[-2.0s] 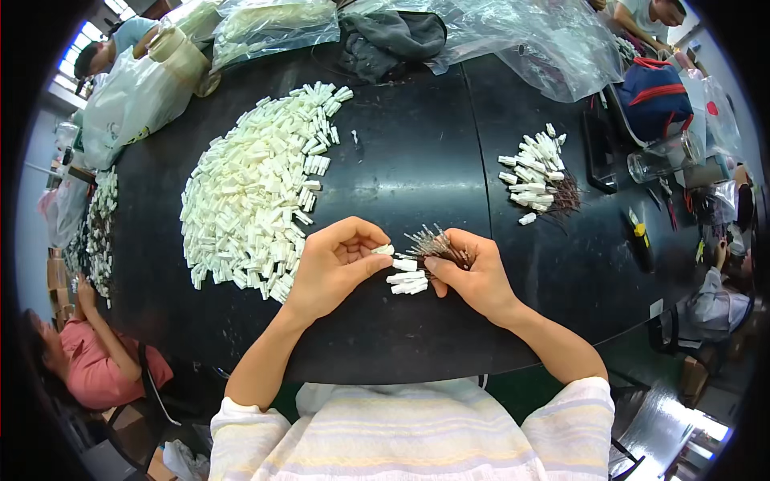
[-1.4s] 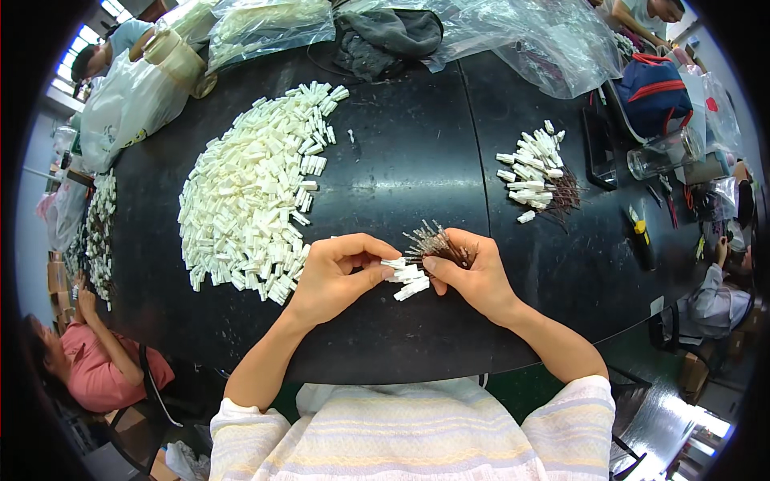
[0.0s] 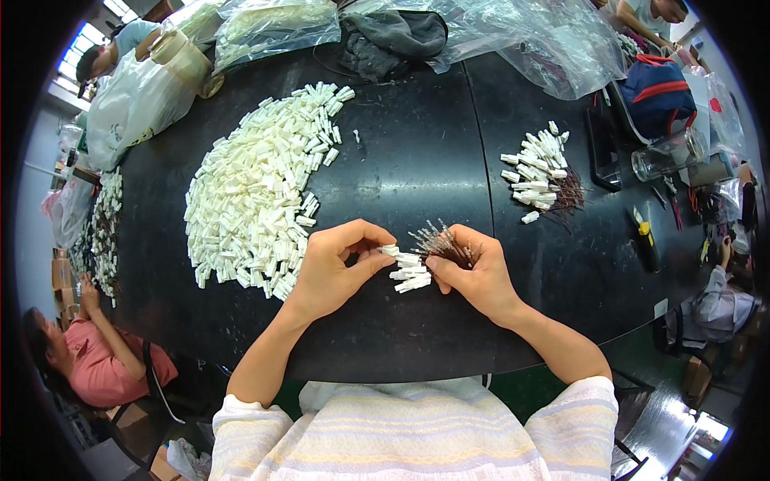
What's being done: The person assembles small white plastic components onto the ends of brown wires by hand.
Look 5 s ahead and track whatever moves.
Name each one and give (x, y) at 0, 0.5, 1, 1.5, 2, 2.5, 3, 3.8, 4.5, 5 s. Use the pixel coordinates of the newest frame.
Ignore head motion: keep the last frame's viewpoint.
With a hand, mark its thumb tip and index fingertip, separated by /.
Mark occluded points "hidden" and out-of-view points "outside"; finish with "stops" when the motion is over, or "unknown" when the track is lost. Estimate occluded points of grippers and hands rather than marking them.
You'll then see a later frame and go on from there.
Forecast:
white plastic connector: (390, 250) (393, 256) (406, 261) (411, 265) hidden hidden hidden hidden hidden hidden
white plastic connector: hidden hidden hidden hidden (328, 213) (394, 250) (405, 257) hidden hidden hidden
white plastic connector: hidden hidden hidden hidden hidden hidden hidden hidden (378, 240) (392, 253)
left hand: (384, 260)/(388, 244) (384, 264)/(387, 251) (394, 267)/(397, 258) (398, 267)/(400, 257) (322, 215)/(326, 206) (381, 245)/(387, 239) (393, 253)/(397, 247) (363, 233)/(376, 221) (374, 238)/(380, 231) (382, 246)/(387, 249)

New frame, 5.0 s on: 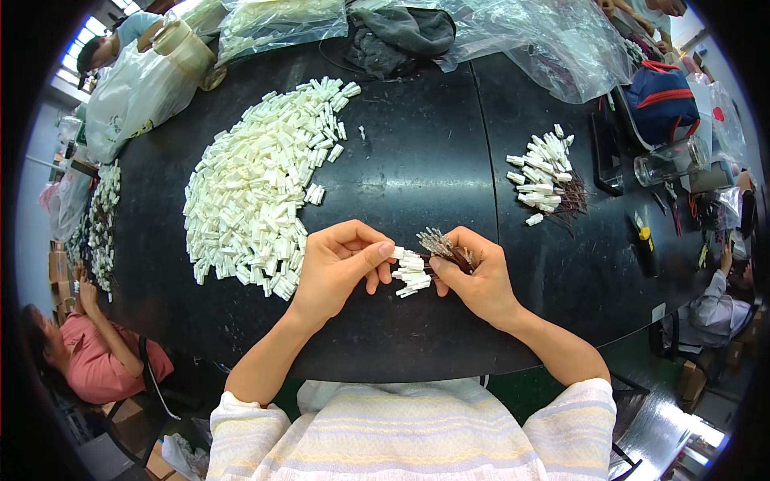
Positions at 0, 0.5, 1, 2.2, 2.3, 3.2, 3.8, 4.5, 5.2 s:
white plastic connector: hidden hidden (322, 192) (407, 254) (410, 253) hidden hidden hidden hidden
white plastic connector: hidden hidden hidden hidden hidden (333, 259) (397, 252) (400, 261) (411, 272)
left hand: (388, 245)/(392, 248) (404, 258)/(405, 260) (318, 200)/(316, 189) (398, 244)/(398, 237) (402, 247)/(401, 241) (329, 266)/(335, 251) (398, 259)/(402, 242) (397, 270)/(399, 252) (398, 273)/(400, 263)

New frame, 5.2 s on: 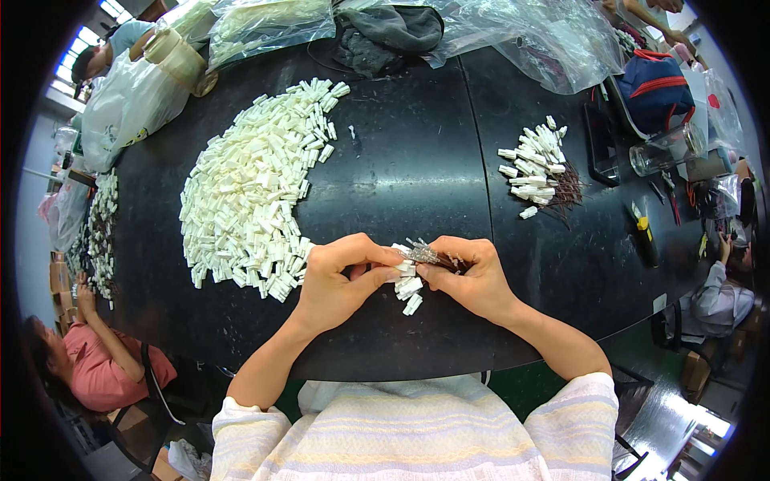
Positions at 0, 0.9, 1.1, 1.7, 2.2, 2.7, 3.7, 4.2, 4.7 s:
white plastic connector: hidden (353, 265) (377, 256) (390, 265) (402, 270) hidden hidden hidden hidden
white plastic connector: hidden hidden hidden hidden hidden (308, 276) (331, 274) (384, 243) (395, 252)
left hand: (391, 271)/(393, 261) (349, 282)/(345, 270) (374, 262)/(380, 248) (381, 270)/(388, 257) (390, 272)/(398, 257) (303, 287)/(305, 270) (326, 281)/(326, 273) (370, 235)/(375, 236) (381, 244)/(383, 246)

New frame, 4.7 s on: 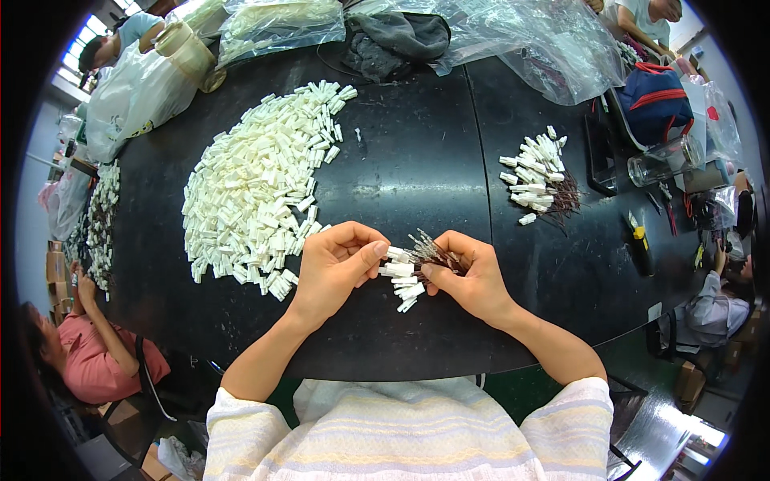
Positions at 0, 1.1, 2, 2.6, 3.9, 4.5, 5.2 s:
bundle of brown wires: (437, 255) (439, 253) (437, 253) (563, 178) (450, 250) (444, 253) (437, 254)
white plastic connector: (397, 254) (404, 261) (411, 269) hidden hidden hidden hidden
white plastic connector: hidden hidden hidden hidden (389, 260) (402, 274) (403, 269)
left hand: (383, 244)/(385, 247) (396, 256)/(395, 260) (400, 263)/(403, 261) (308, 217)/(313, 211) (393, 270)/(393, 255) (403, 283)/(400, 270) (338, 250)/(326, 242)
right hand: (426, 268)/(428, 265) (426, 267)/(430, 264) (430, 266)/(429, 258) (562, 170)/(560, 180) (431, 266)/(438, 267) (427, 269)/(434, 271) (424, 266)/(427, 273)

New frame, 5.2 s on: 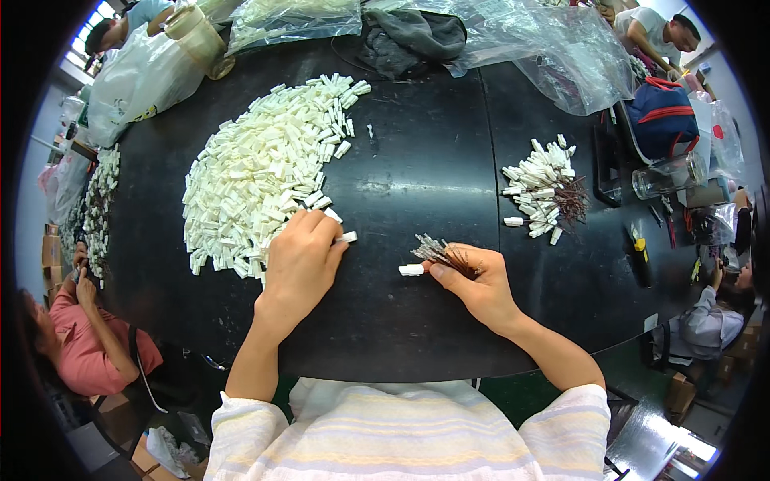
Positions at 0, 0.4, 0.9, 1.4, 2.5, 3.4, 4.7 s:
bundle of brown wires: (446, 256) (451, 258) (448, 260) (444, 263) (442, 265) (574, 194) (619, 170)
white plastic connector: (411, 269) (410, 284) (409, 283) (409, 290) (408, 282) hidden hidden
white plastic connector: (348, 237) (397, 263) (402, 270) (412, 279) (398, 263) hidden hidden
white plastic connector: hidden hidden hidden hidden hidden (330, 205) (376, 232)
left hand: (346, 248)/(334, 238) (389, 274)/(386, 264) (387, 276)/(388, 268) (394, 281)/(397, 272) (392, 246)/(385, 255) (325, 207)/(321, 197) (373, 238)/(376, 231)
right hand: (433, 268)/(435, 274) (435, 272)/(439, 275) (434, 272)/(438, 276) (431, 278)/(436, 281) (430, 279)/(435, 284) (564, 196)/(568, 195) (612, 179)/(598, 182)

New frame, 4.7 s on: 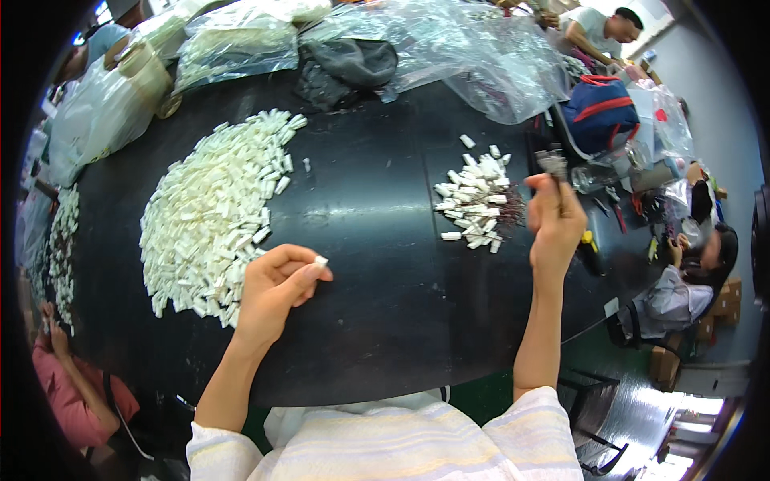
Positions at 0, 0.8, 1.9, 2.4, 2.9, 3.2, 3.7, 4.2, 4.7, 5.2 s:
bundle of brown wires: (555, 172) (398, 272) (390, 272) (394, 271) (390, 274) (390, 275) (398, 264) (395, 265) (392, 272) (396, 264)
white plastic connector: (320, 261) (343, 287) (363, 293) (366, 302) (362, 305) (362, 304) (364, 290) (364, 292) (371, 297) (366, 288)
white plastic connector: hidden hidden hidden (337, 269) (340, 273) (341, 276) (343, 276) (347, 286) (357, 293) (361, 281)
left hand: (318, 267)/(320, 260) (346, 294)/(341, 277) (311, 282)/(313, 263) (334, 276)/(335, 262) (332, 267)/(333, 260) (338, 274)/(336, 270) (339, 279)/(333, 273) (344, 292)/(337, 284) (352, 298)/(347, 293) (331, 275)/(328, 269)
right hand: (548, 182)/(535, 186) (381, 292)/(388, 282) (379, 288)/(378, 286) (380, 287)/(387, 284) (376, 292)/(384, 286) (377, 288)/(385, 284) (384, 274)/(385, 281) (380, 274)/(383, 279) (378, 290)/(380, 288) (385, 279)/(385, 279)

